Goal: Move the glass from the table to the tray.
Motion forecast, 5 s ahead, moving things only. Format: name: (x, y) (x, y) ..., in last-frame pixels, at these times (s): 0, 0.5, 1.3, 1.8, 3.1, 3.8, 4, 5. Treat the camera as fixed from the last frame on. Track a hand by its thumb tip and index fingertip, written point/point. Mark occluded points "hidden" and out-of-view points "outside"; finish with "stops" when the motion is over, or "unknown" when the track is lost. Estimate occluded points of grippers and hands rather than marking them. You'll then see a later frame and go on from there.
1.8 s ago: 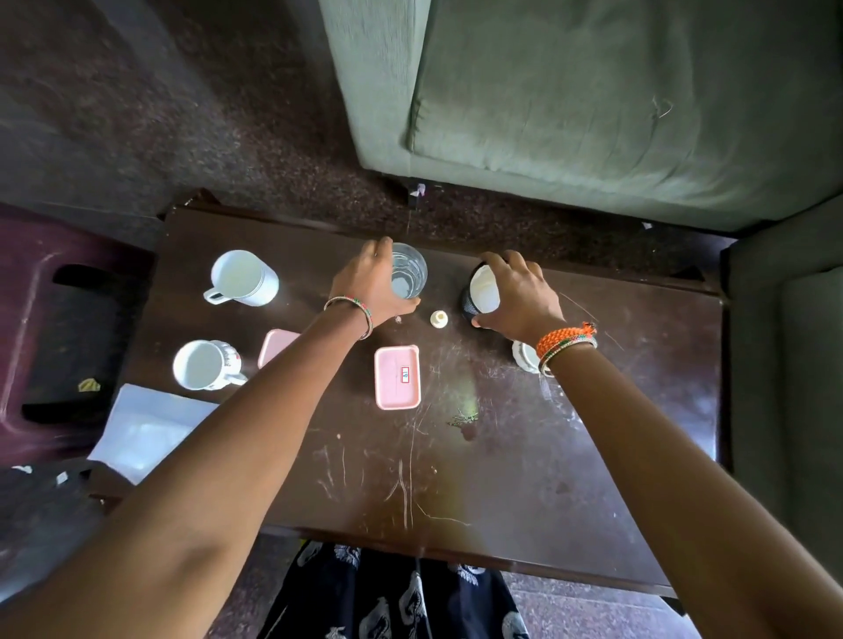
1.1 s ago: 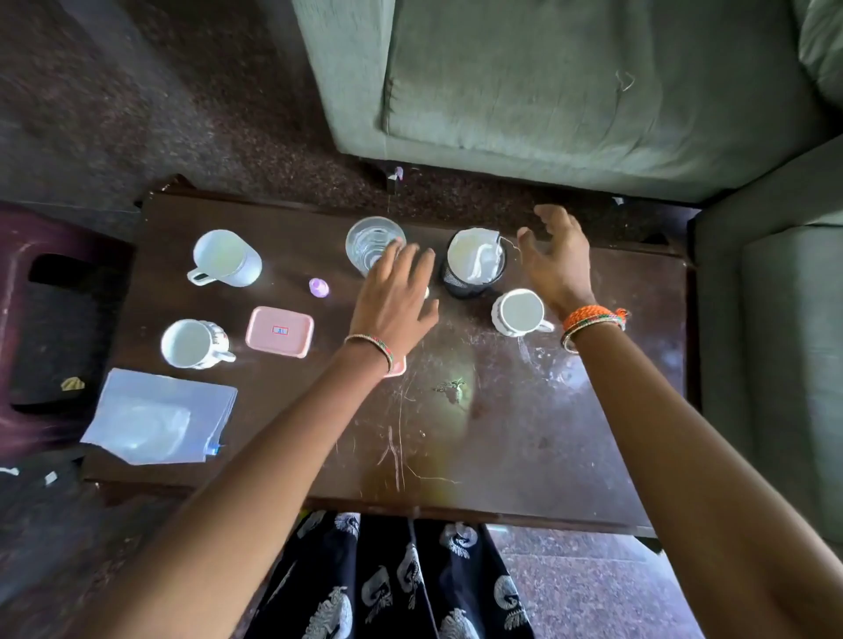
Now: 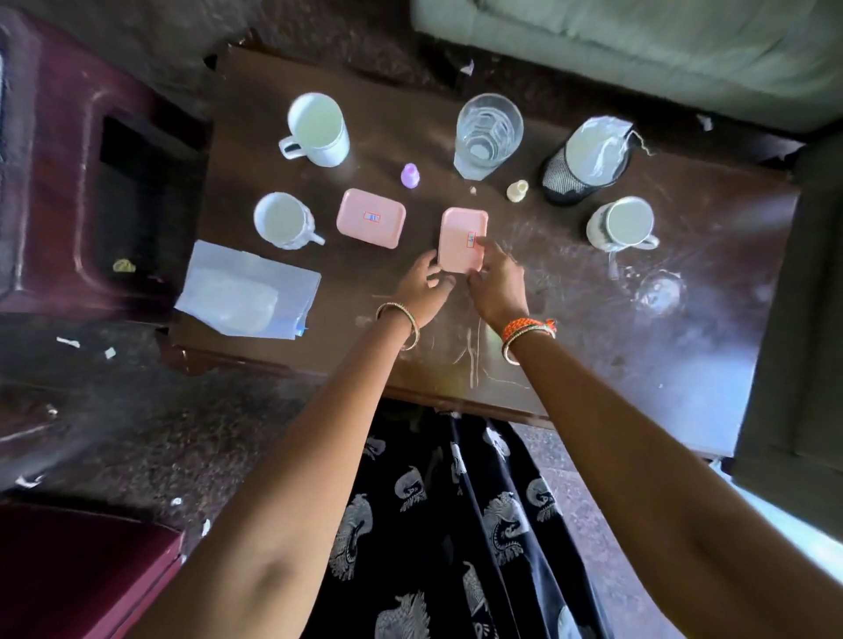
tall white mug: (317, 129) (317, 129) (317, 129) (320, 133) outside outside outside outside
white patterned cup: (622, 224) (622, 224) (575, 245) (421, 151) outside outside outside outside
pink box: (462, 240) (423, 267) stops
left hand: (451, 279)/(438, 254) (413, 261)/(406, 236) (401, 201)/(407, 180) (275, 152)/(282, 159) outside outside outside outside
right hand: (477, 274)/(480, 240) (493, 288)/(505, 252) (578, 283)/(567, 292) (440, 187)/(431, 215) outside outside outside outside

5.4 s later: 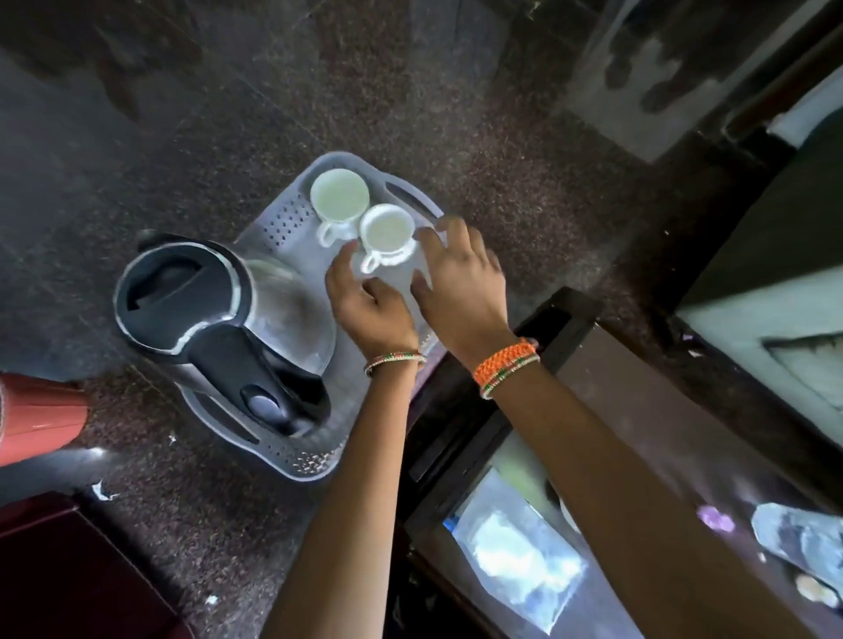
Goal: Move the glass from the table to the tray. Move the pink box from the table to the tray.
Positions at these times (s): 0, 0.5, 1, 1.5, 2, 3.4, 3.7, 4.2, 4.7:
white patterned cup: (586, 511) (586, 511) (588, 507) (507, 319) (427, 268) stops
pink box: (699, 630) (699, 630) (699, 630) (699, 630) (699, 630) (707, 629) outside (700, 498) (451, 316)
pink box: (660, 548) (660, 548) (660, 548) (660, 548) (660, 548) (667, 545) (664, 547) (546, 418) (395, 343)
left hand: (367, 286)/(354, 245) (577, 551)/(603, 529) (552, 541)/(572, 488) (436, 404)/(442, 378) (395, 329)/(384, 292) (665, 541)/(635, 523) (646, 540)/(649, 558) (512, 451)/(504, 449) (379, 369)/(357, 350)
right hand: (425, 276)/(425, 238) (691, 560)/(676, 531) (599, 545)/(604, 491) (489, 337)/(550, 300) (393, 261)/(448, 239) (708, 633)/outside outside (702, 506)/(721, 474) (464, 317)/(490, 294)

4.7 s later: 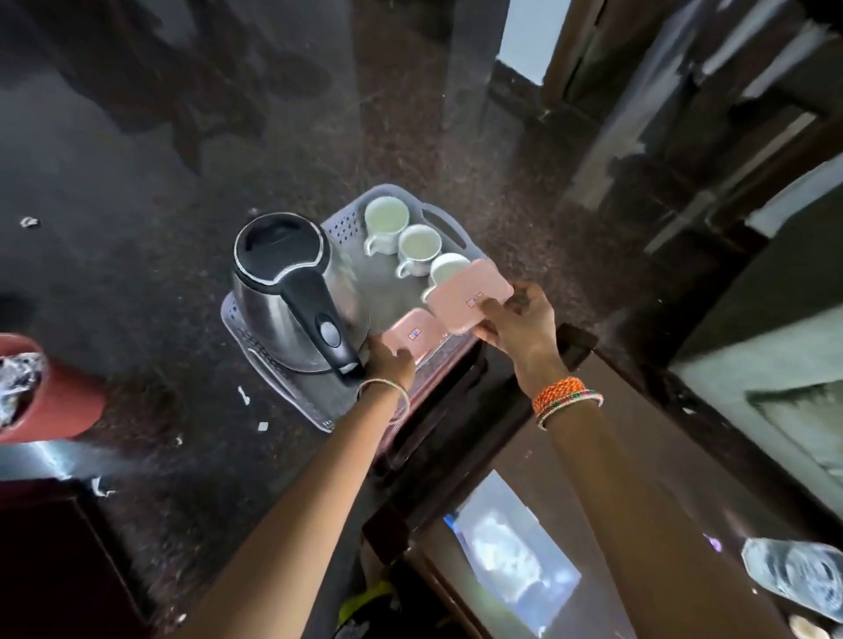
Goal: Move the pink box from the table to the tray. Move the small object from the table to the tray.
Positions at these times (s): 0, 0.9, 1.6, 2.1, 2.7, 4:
pink box: (469, 295) (407, 328) stops
pink box: (415, 336) hidden (415, 353) stops
small purple object: (714, 543) (714, 543) (714, 543) (712, 552) hidden (442, 298)
small cream object: (806, 628) (806, 628) (806, 628) (806, 628) hidden (462, 293)
left hand: (401, 350)/(384, 337) (396, 369)/(370, 321) (624, 509)/(639, 499) (703, 561)/(714, 558) (680, 592)/(687, 594) (435, 303)/(438, 302)
right hand: (478, 301)/(500, 286) (426, 321)/(452, 310) (716, 568)/(713, 540) outside outside (449, 302)/(460, 287)

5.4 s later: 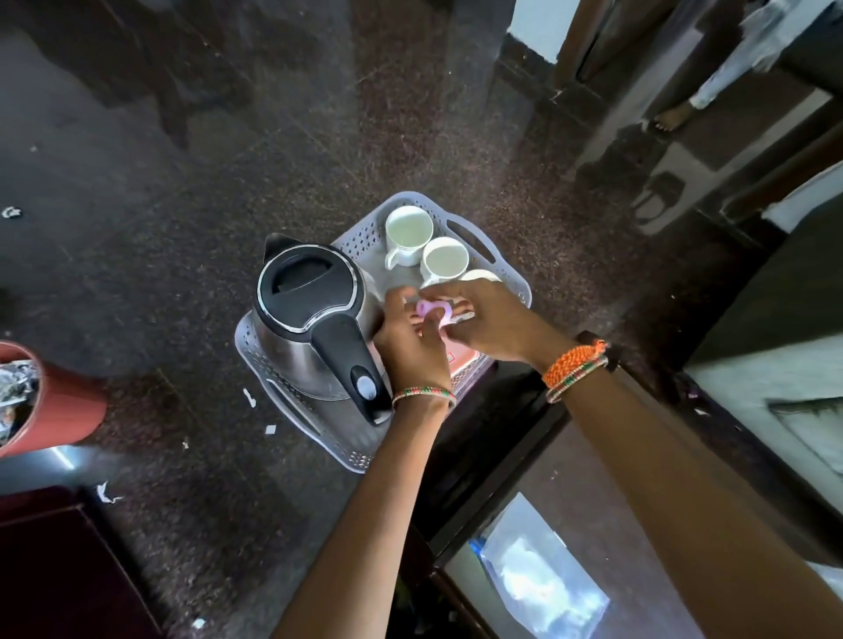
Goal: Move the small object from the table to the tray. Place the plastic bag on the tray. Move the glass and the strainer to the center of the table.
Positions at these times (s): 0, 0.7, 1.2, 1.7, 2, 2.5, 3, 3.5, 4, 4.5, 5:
plastic zip bag with white contents: (540, 574) (540, 574) (540, 574) (540, 574) (544, 582) (669, 559) (549, 346) (439, 282) (426, 271) (468, 284) hidden
left hand: (433, 313)/(422, 290) (429, 411)/(421, 353) (427, 408)/(422, 355) (495, 524)/(508, 500) (520, 559)/(495, 523) (615, 530)/(610, 510) (519, 419)/(510, 395) (448, 333)/(425, 275) (433, 318)/(412, 272) (548, 383)/(570, 370) outside
right hand: (452, 328)/(421, 303) (428, 306)/(424, 294) (434, 295)/(427, 288) (618, 542)/(609, 533) (558, 628)/(576, 623) (725, 577)/(714, 565) (576, 315)/(556, 320) (428, 241)/(444, 208) (437, 275)/(425, 243) (627, 400)/(614, 394) outside

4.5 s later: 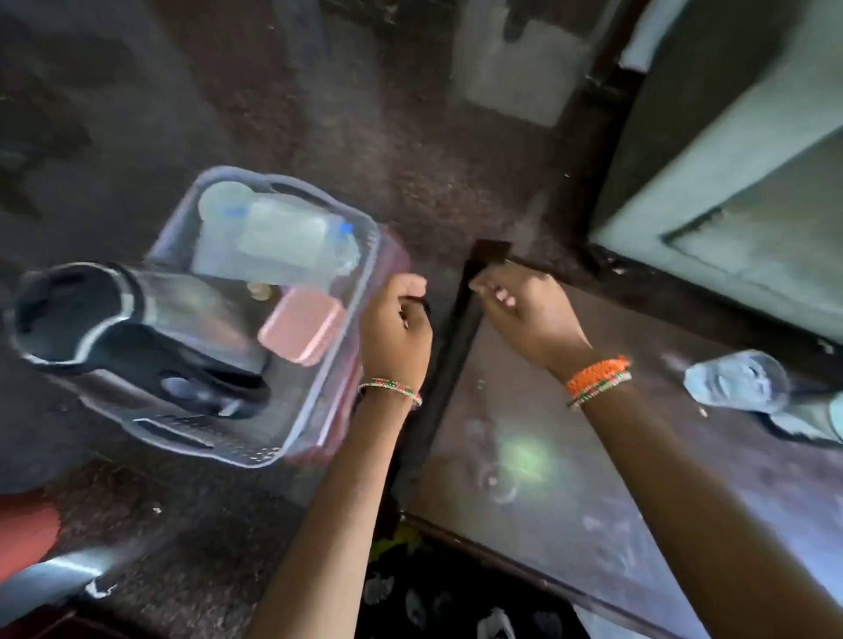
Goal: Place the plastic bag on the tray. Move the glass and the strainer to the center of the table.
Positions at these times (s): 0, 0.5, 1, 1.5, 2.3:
clear drinking glass: (736, 382) (736, 382) (736, 382) (747, 385) (717, 483)
black mesh strainer with white paper: (810, 416) (810, 416) (810, 416) (809, 423) (774, 504)
left hand: (404, 305)/(421, 284) (741, 454)/(741, 425) (758, 432)/(743, 349) (759, 419)/(744, 355) (734, 519)/(713, 453)
right hand: (486, 290)/(475, 290) outside/(842, 493) (833, 460)/outside (823, 457)/outside (782, 539)/(825, 485)

